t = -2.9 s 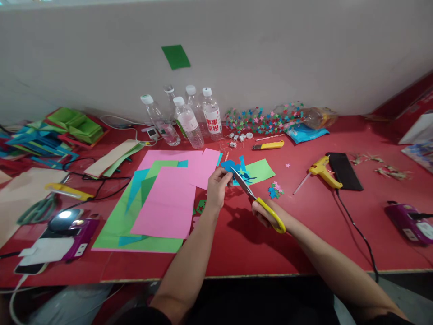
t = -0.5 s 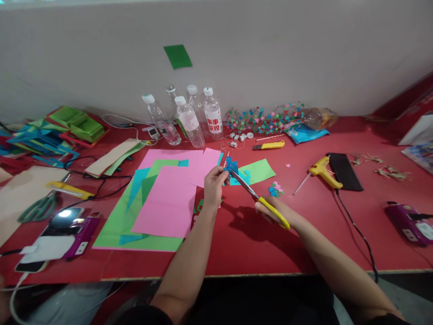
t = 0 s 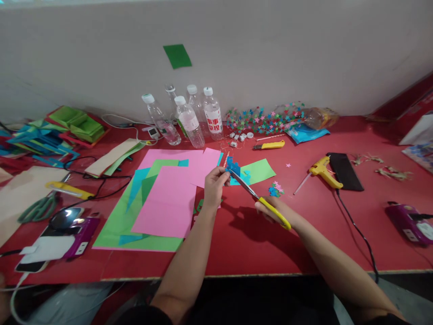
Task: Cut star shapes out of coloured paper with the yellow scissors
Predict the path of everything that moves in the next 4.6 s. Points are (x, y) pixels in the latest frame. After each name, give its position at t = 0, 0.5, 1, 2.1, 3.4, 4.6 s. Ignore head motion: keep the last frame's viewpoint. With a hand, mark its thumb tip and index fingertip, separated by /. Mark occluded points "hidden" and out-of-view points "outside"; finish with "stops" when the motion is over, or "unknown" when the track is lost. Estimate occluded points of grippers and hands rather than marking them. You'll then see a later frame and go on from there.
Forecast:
yellow-handled scissors: (260, 200) (262, 200) (261, 200) (261, 200) (259, 199) (323, 170)
blue paper with star cutouts: (232, 166) (232, 166) (232, 167) (233, 169) (237, 173) (294, 181)
left hand: (229, 173)/(228, 176) (229, 173)/(228, 176) (230, 174)/(228, 178) (228, 171)/(227, 175) (231, 173)/(230, 176) (264, 189)/(260, 190)
right hand: (250, 206)/(262, 213) (252, 205)/(264, 213) (251, 206)/(263, 212) (251, 204)/(261, 214) (249, 202)/(257, 215) (305, 167)/(310, 184)

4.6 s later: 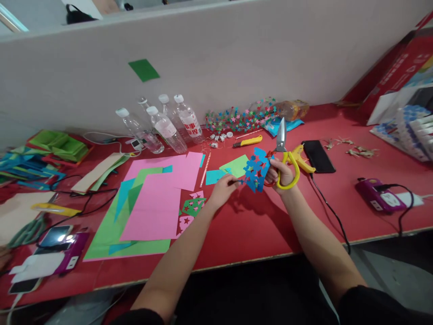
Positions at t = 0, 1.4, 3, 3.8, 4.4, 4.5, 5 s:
yellow-handled scissors: (284, 157) (246, 177) (262, 164) (254, 170) (253, 171) (251, 174) (249, 178)
blue paper with star cutouts: (256, 170) (196, 206) (186, 205) stops
turquoise paper piece: (216, 177) (216, 177) (228, 173) (232, 178) (226, 179) (226, 180) (210, 173)
left hand: (241, 183)/(237, 184) (195, 196)/(197, 194) (224, 175)/(220, 168) (222, 175)/(224, 170) (236, 185)/(239, 190) (235, 184)/(238, 192) (221, 174)/(222, 176)
right hand: (268, 157)/(277, 172) (242, 179)/(251, 183) (250, 167)/(257, 175) (244, 174)/(251, 178) (240, 178)/(248, 182) (238, 181)/(247, 183) (239, 182)/(250, 182)

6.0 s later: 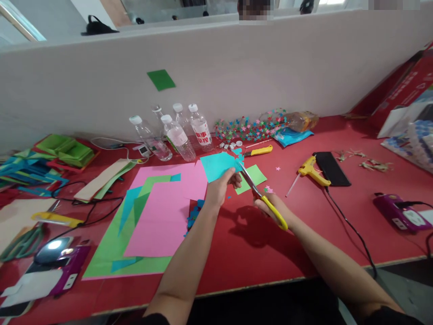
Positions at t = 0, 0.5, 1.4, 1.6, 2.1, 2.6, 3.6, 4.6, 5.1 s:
turquoise paper piece: (220, 166) (221, 167) (218, 167) (218, 167) (218, 168) (219, 167) (222, 168) (236, 168) (240, 169)
left hand: (234, 168)/(237, 178) (239, 171)/(242, 181) (237, 173)/(240, 185) (237, 173)/(239, 185) (237, 172)/(239, 186) (237, 172)/(239, 184) (221, 172)/(219, 164) (243, 170)/(247, 178) (248, 172)/(254, 178)
right hand: (252, 201)/(260, 208) (255, 200)/(261, 208) (251, 203)/(261, 210) (251, 204)/(262, 210) (251, 203)/(262, 210) (251, 202)/(261, 209) (256, 201)/(265, 207) (261, 199)/(261, 210) (260, 197)/(260, 209)

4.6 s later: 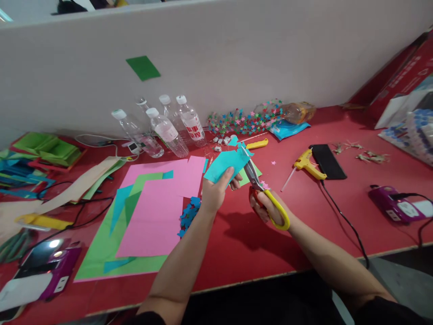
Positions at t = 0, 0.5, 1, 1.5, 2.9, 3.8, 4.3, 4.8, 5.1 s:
yellow-handled scissors: (263, 190) (263, 190) (263, 191) (263, 188) (255, 197) stops
turquoise paper piece: (227, 164) (231, 166) (230, 166) (222, 156) (204, 149) (211, 144) (212, 144) stops
left hand: (234, 167)/(239, 175) (239, 168)/(246, 174) (238, 169)/(244, 174) (222, 165)/(220, 166) (224, 165)/(223, 168) (222, 165)/(220, 168) (221, 166)/(220, 171) stops
right hand: (254, 196)/(254, 207) (253, 194)/(254, 207) (253, 192)/(255, 205) (252, 193)/(259, 203) (243, 202)/(254, 211) (245, 201)/(255, 210) (244, 203)/(256, 211) stops

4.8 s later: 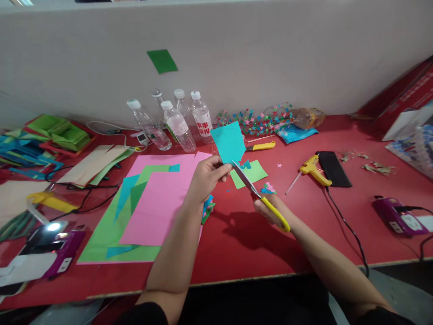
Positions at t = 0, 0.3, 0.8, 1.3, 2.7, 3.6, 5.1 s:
turquoise paper piece: (229, 143) (229, 143) (227, 143) (224, 142) (223, 146) (222, 147) (248, 149)
left hand: (233, 165)/(230, 170) (232, 165)/(230, 170) (231, 165)/(228, 171) (235, 163)/(232, 168) (240, 161)/(238, 167) (240, 162)/(238, 170) (233, 161)/(231, 168)

